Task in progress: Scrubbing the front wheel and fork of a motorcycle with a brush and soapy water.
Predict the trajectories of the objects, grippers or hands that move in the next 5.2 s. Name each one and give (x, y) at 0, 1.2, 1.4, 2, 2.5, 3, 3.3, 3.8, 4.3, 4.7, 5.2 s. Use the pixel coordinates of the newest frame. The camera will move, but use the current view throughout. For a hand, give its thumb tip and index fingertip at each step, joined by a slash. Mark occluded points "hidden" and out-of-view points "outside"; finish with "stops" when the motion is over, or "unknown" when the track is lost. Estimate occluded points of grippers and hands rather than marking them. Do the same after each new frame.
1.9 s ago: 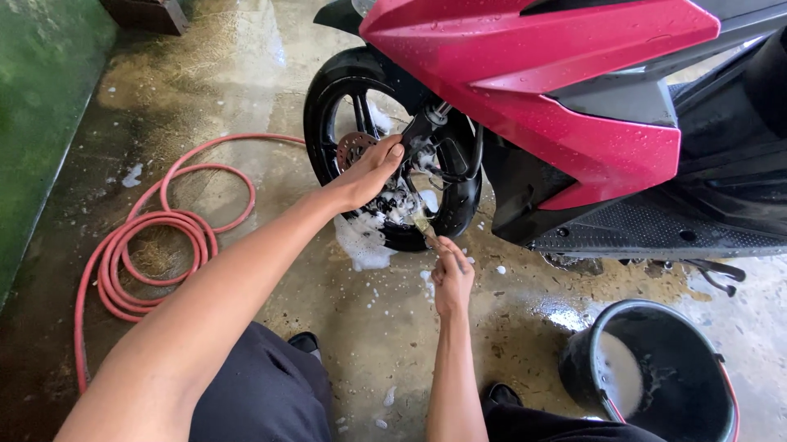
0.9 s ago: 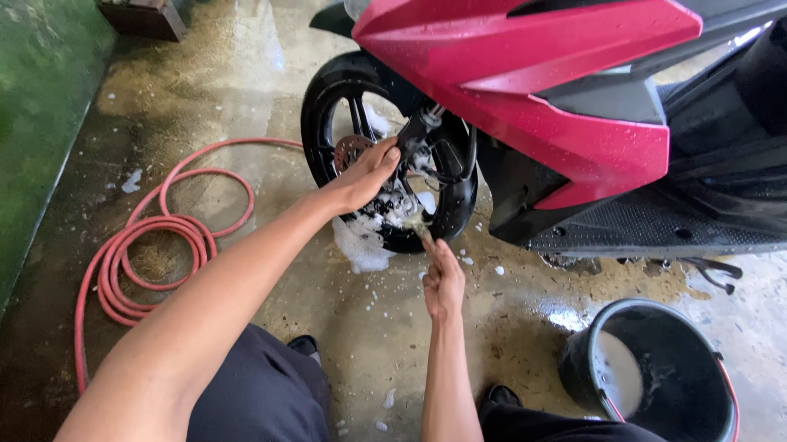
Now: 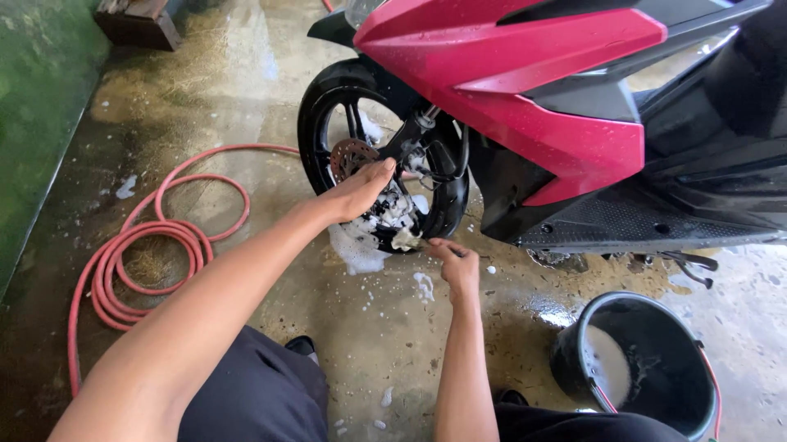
small scrubbing brush with pale bristles: (423, 244) (656, 338) (625, 359) (607, 375) (669, 354) (679, 356) (676, 355) (685, 331) (600, 254) (483, 193) (465, 180)
left hand: (394, 158)/(392, 159) (533, 289)/(571, 262) (548, 306)/(590, 285) (546, 313)/(585, 286) (546, 309)/(587, 284) (547, 303)/(588, 275) (543, 301)/(584, 273) (568, 282)/(598, 276) (485, 222)/(503, 209) (390, 173)/(409, 155) (382, 147)/(400, 122)
right hand: (436, 251)/(435, 241) (658, 344)/(660, 338) (625, 363)/(623, 357) (606, 373)/(604, 370) (667, 365)/(670, 356) (677, 367)/(682, 357) (674, 365)/(679, 356) (698, 356)/(706, 346) (641, 287)/(623, 272) (507, 208)/(505, 194) (466, 185)/(465, 183)

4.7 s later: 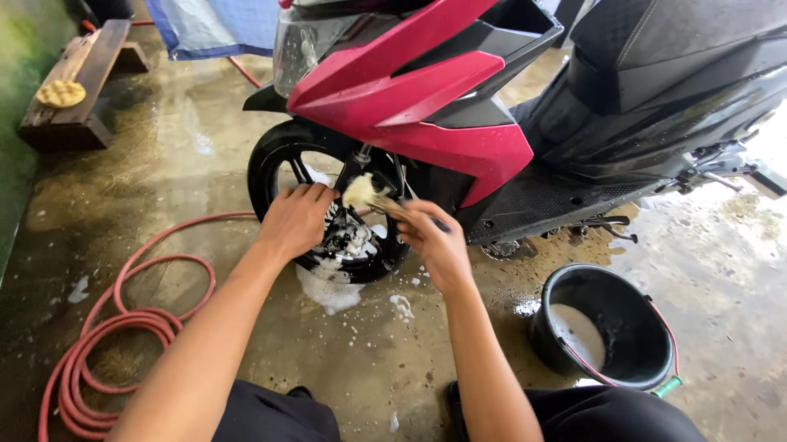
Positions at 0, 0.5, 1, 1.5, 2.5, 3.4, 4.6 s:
small scrubbing brush with pale bristles: (390, 206) (371, 199) (365, 221) (361, 193) (375, 181) (352, 203) (362, 182)
left hand: (319, 211)/(333, 192) (306, 190)/(317, 166) (286, 167)/(289, 130) (315, 180)/(326, 132) (338, 167)/(323, 131) (341, 171)/(313, 119) (344, 172)/(314, 116)
right hand: (411, 213)/(408, 203) (372, 202)/(373, 201) (371, 224)/(366, 217) (368, 196)/(366, 192) (384, 197)/(379, 192) (359, 222)/(354, 216) (372, 206)/(363, 197)

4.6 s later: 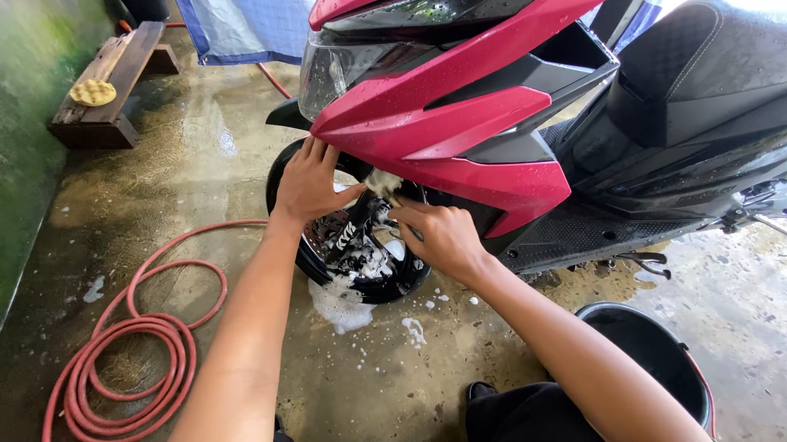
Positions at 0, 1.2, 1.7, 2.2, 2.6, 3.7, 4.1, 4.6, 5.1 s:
left hand: (372, 184)/(345, 126) (357, 169)/(341, 121) (353, 163)/(336, 121) (310, 105)/(304, 70) (354, 130)/(314, 39) (331, 137)/(305, 79) (339, 240)/(343, 217) (360, 237)/(343, 218) (342, 198)/(335, 208)

